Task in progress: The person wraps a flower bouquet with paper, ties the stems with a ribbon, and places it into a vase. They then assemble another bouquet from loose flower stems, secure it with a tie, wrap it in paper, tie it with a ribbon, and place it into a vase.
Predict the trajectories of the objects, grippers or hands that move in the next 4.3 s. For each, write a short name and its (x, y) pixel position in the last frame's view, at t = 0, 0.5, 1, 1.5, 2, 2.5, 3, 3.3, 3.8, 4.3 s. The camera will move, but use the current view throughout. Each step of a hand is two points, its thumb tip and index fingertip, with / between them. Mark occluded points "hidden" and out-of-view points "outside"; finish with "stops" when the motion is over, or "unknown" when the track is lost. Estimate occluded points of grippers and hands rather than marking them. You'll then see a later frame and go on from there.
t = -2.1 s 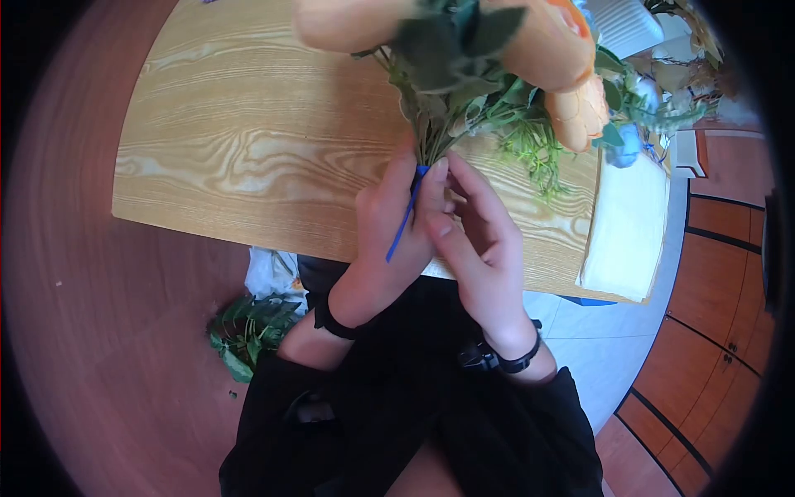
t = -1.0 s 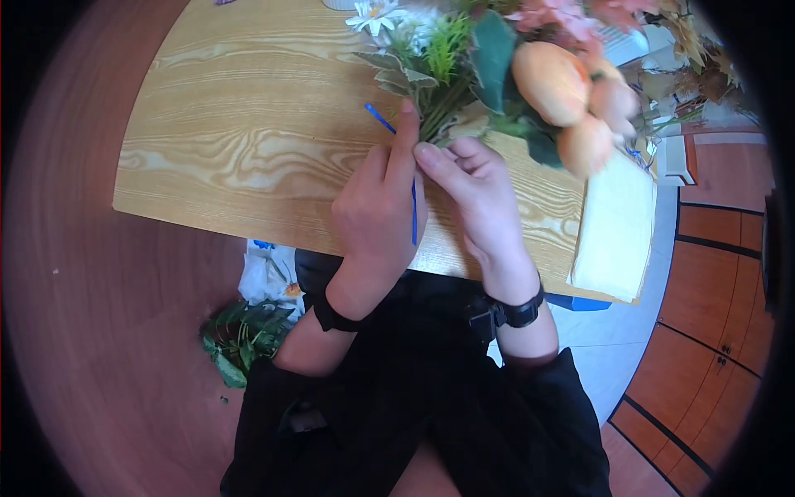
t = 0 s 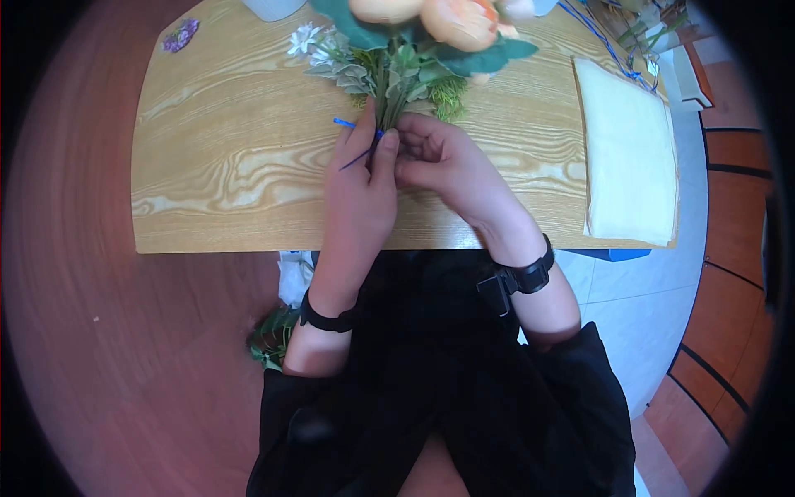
mixed artificial flower bouquet: (404, 56) (405, 58) (419, 65) (417, 70) (411, 72) (398, 72) (382, 72) (384, 71) (377, 83) (378, 59)
blue twist tie: (378, 134) (382, 128) (400, 127) (404, 128) (402, 130) (403, 135) (402, 144) (404, 145) hidden hidden
left hand: (391, 136)/(373, 102) (399, 129)/(388, 102) (407, 134)/(401, 125) (387, 122)/(382, 128) (383, 131)/(380, 134) (381, 137)/(379, 136) (380, 154)/(381, 154) (390, 151)/(387, 150) (399, 165)/(402, 156) (396, 152)/(394, 147)
right hand: (395, 169)/(379, 136) (388, 150)/(380, 129) (405, 145)/(394, 124) (403, 149)/(392, 127) (412, 143)/(398, 122) (404, 148)/(390, 140) (405, 161)/(411, 129) (408, 161)/(407, 147) (410, 173)/(422, 146) (419, 151)/(422, 142)

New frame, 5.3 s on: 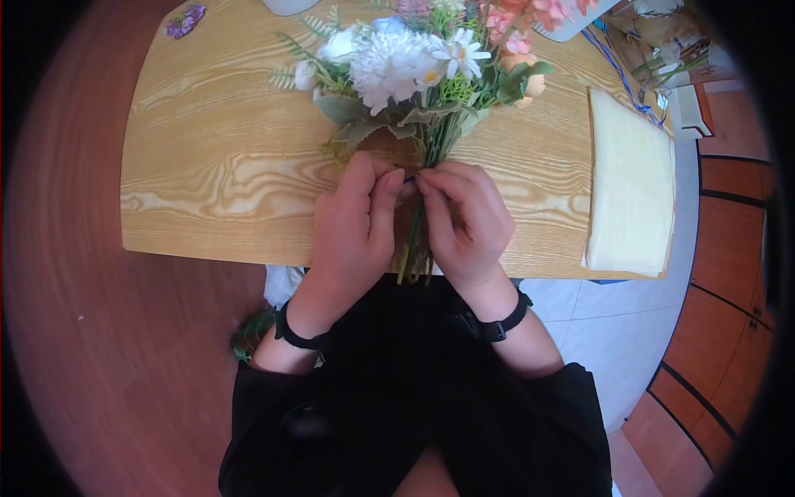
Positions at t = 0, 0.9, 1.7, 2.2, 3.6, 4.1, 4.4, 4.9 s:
mixed artificial flower bouquet: (429, 87) (435, 104) (439, 106) (440, 101) (440, 98) (444, 95) (443, 94) (444, 101)
blue twist tie: (411, 179) hidden (434, 187) (439, 187) (438, 174) (443, 175) (446, 175) (439, 172)
left hand: (397, 174)/(390, 182) (409, 177)/(400, 164) (415, 202)/(414, 194) (415, 187)/(418, 176) (420, 167)/(428, 156) (426, 172)/(429, 161) (423, 171)/(425, 162) (419, 174)/(419, 167)
right hand: (429, 182)/(434, 172) (429, 179)/(431, 171) (438, 184)/(434, 180) (440, 188)/(438, 184) (450, 184)/(450, 177) (454, 185)/(452, 176) (450, 179)/(452, 174) (457, 172)/(461, 173)

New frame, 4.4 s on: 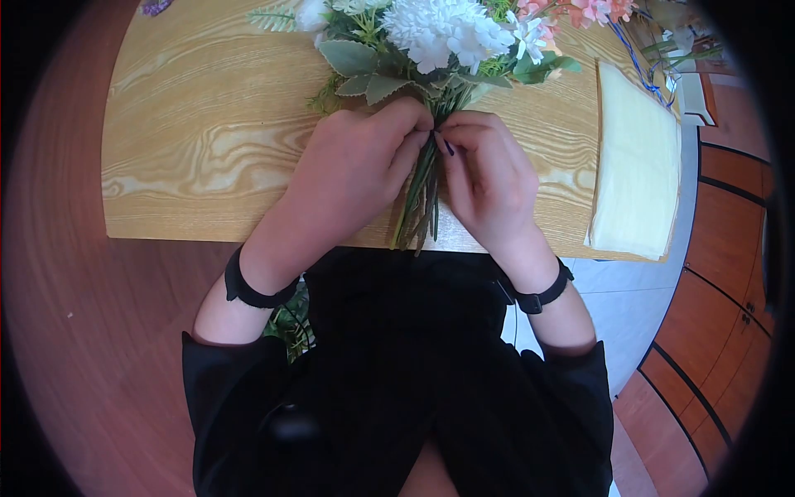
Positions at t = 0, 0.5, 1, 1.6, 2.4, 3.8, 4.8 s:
mixed artificial flower bouquet: (441, 52) (442, 60) (445, 60) (449, 63) (448, 57) (446, 52) (373, 12)
blue twist tie: (443, 142) (435, 138) (440, 136) (441, 142) (443, 142) (426, 144) (351, 117)
left hand: (417, 137)/(419, 127) (412, 139)/(412, 132) (379, 142)/(389, 131) (398, 141)/(401, 137) (388, 148)/(393, 123) (427, 175)/(419, 151) (346, 171)/(331, 127)
right hand: (448, 146)/(451, 140) (455, 138)/(460, 140) (467, 144)/(469, 148) (465, 146)/(468, 150) (482, 150)/(483, 136) (465, 168)/(454, 159) (622, 209)/(628, 210)

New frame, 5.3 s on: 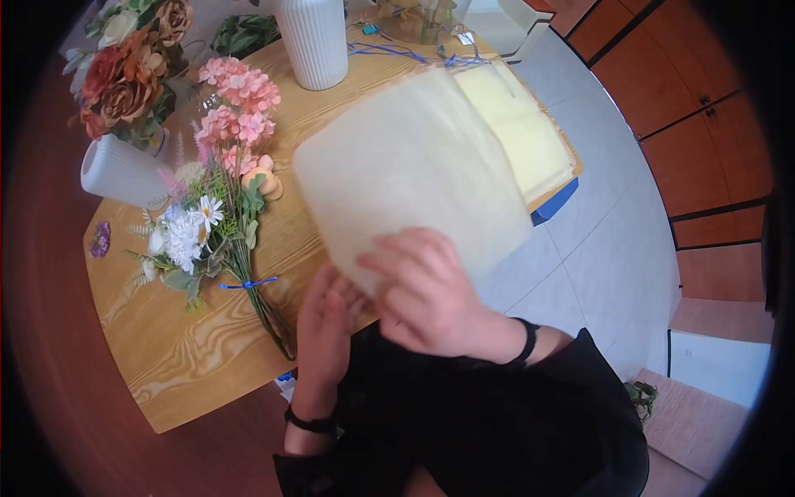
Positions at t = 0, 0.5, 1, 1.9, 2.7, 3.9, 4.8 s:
cream wrapping paper sheet: (410, 180) (320, 282) (241, 361) (223, 457) (246, 328) (291, 360) (283, 356)
left hand: (336, 288)/(345, 262) (280, 339)/(280, 313) (224, 422)/(214, 386) (188, 472)/(168, 445) (209, 429)/(199, 423) (207, 391)/(218, 376) (197, 383)/(204, 376)
right hand: (393, 302)/(401, 292) (444, 209)/(447, 177) (352, 299)/(326, 258) (272, 424)/(239, 388) (323, 321)/(296, 299) (298, 301)/(294, 297) (307, 285)/(326, 292)

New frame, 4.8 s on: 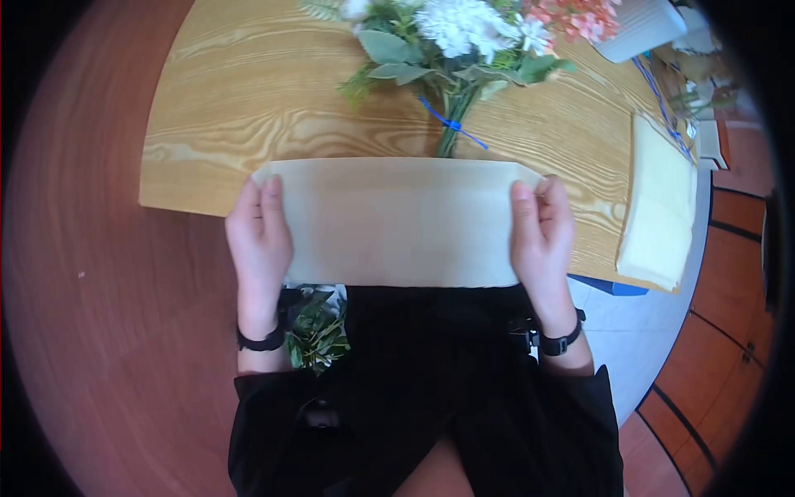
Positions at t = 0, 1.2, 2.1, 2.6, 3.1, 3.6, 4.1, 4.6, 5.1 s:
mixed artificial flower bouquet: (466, 52) (466, 52) (453, 49) (477, 53) (478, 59) (478, 67) (477, 68) (452, 60) (477, 6)
cream wrapping paper sheet: (400, 224) (368, 152) (361, 140) (383, 147) (383, 158) (377, 162) (378, 162) (328, 148) (315, 152)
left hand: (272, 179)/(284, 176) (440, 185)/(454, 126) (431, 183)/(449, 115) (448, 199)/(461, 121) (458, 199)/(460, 142) (459, 191)/(453, 138) (465, 185)/(454, 123) (426, 174)/(399, 124) (392, 181)/(361, 130)
right hand: (517, 187)/(527, 209) (469, 133)/(470, 156) (457, 143)/(444, 142) (479, 126)/(457, 151) (480, 132)/(467, 143) (480, 136)/(469, 153) (468, 140)/(465, 155) (434, 140)/(425, 150) (406, 151)/(399, 129)

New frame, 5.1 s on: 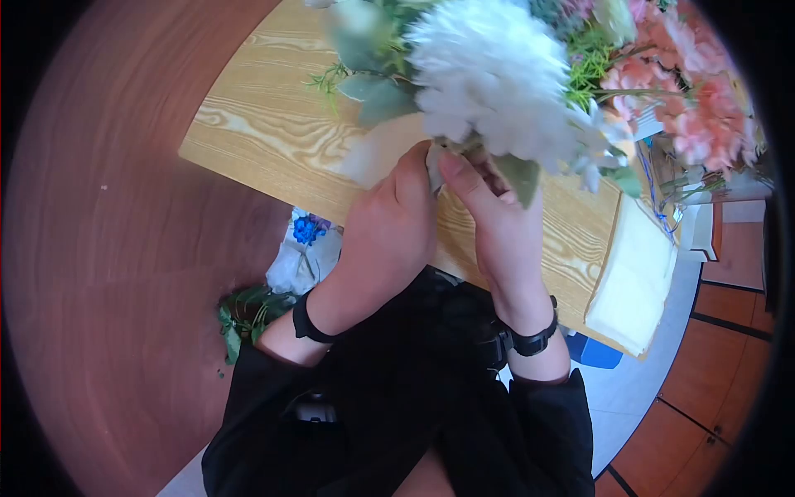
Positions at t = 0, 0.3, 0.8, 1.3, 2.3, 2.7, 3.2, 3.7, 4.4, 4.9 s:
mixed artificial flower bouquet: (509, 87) (483, 28) (491, 32) (501, 51) (461, 51) (440, 50) (474, 49) (497, 52) (497, 56) (508, 62)
blue twist tie: hidden hidden (432, 167) (483, 183) (455, 163) (442, 159) (455, 158) (470, 157) (480, 159) (481, 143)
cream wrapping paper sheet: (385, 149) (427, 190) (459, 230) (483, 238) (490, 238) (491, 239) (484, 229) (493, 216) (484, 229) (490, 222)
left hand: (425, 188)/(417, 146) (419, 172)/(414, 140) (437, 177)/(443, 149) (472, 198)/(474, 158) (448, 157)/(443, 127) (436, 150)/(435, 123) (440, 136)/(435, 105) (458, 148)/(447, 98) (462, 151)/(438, 92) (457, 179)/(452, 158)
right hand: (447, 162)/(444, 150) (471, 149)/(487, 117) (450, 159)/(457, 155) (464, 145)/(495, 172) (481, 159)/(486, 155) (469, 154)/(472, 154) (462, 141)/(462, 140) (454, 139)/(465, 132) (454, 128)/(467, 137) (461, 118)/(487, 143)

